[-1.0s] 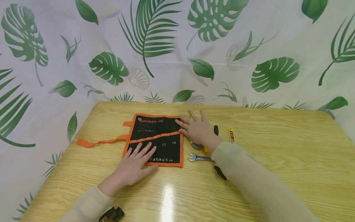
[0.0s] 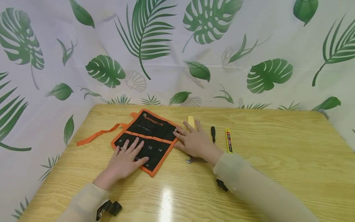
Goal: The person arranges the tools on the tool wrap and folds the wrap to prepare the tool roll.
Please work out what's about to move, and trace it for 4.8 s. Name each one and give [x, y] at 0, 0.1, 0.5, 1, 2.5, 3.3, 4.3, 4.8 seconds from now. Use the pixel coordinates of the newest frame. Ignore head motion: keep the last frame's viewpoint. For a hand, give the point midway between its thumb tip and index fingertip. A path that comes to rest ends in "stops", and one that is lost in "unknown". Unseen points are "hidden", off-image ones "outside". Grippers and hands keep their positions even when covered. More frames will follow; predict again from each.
right hand: [179, 137] [179, 138] [178, 144] [176, 151] [172, 163] [183, 156] [223, 159] [229, 159]

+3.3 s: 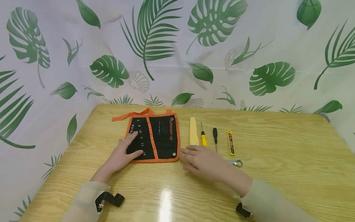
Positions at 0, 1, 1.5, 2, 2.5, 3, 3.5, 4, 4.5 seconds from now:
silver combination wrench: [231, 162] [231, 162] [210, 160] [211, 161] [211, 161] [210, 162] [209, 160] [208, 158] [198, 155]
left hand: [150, 138] [152, 147] [152, 146] unknown
right hand: [186, 157] [225, 160] [231, 160] [233, 160] [234, 160] [232, 161] [230, 156] [230, 149] [223, 147]

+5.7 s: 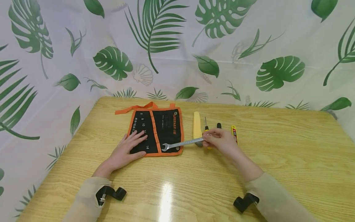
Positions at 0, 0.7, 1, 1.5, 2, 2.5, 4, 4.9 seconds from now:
silver combination wrench: [187, 142] [184, 143] [180, 144] [176, 145] [173, 146] [170, 147] [165, 148] [165, 149]
right hand: [207, 133] [202, 134] [200, 136] [197, 141] [197, 142] [194, 144] [185, 145] [179, 145]

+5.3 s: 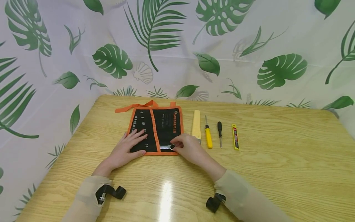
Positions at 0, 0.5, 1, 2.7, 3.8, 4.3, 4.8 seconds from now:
right hand: [178, 144] [178, 144] [187, 138] [195, 136] [204, 125] [209, 123] [214, 121]

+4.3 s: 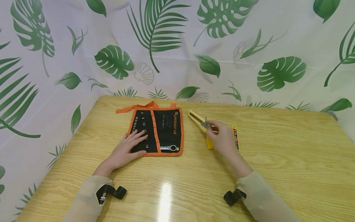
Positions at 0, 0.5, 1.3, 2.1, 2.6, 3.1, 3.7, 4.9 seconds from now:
pale yellow and grey utility knife: [201, 122] [202, 123] [199, 125] [185, 132] [180, 133] [179, 133] [177, 134] [171, 136]
right hand: [210, 124] [214, 122] [215, 122] [205, 124] [200, 124] [196, 130] [195, 131] [190, 133]

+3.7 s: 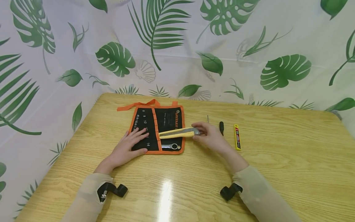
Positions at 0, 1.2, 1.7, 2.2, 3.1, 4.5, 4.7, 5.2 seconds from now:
pale yellow and grey utility knife: [178, 133] [172, 135] [170, 135] [169, 135] [167, 136] stops
right hand: [196, 130] [191, 132] [188, 132] [186, 133] [182, 133] [177, 133] stops

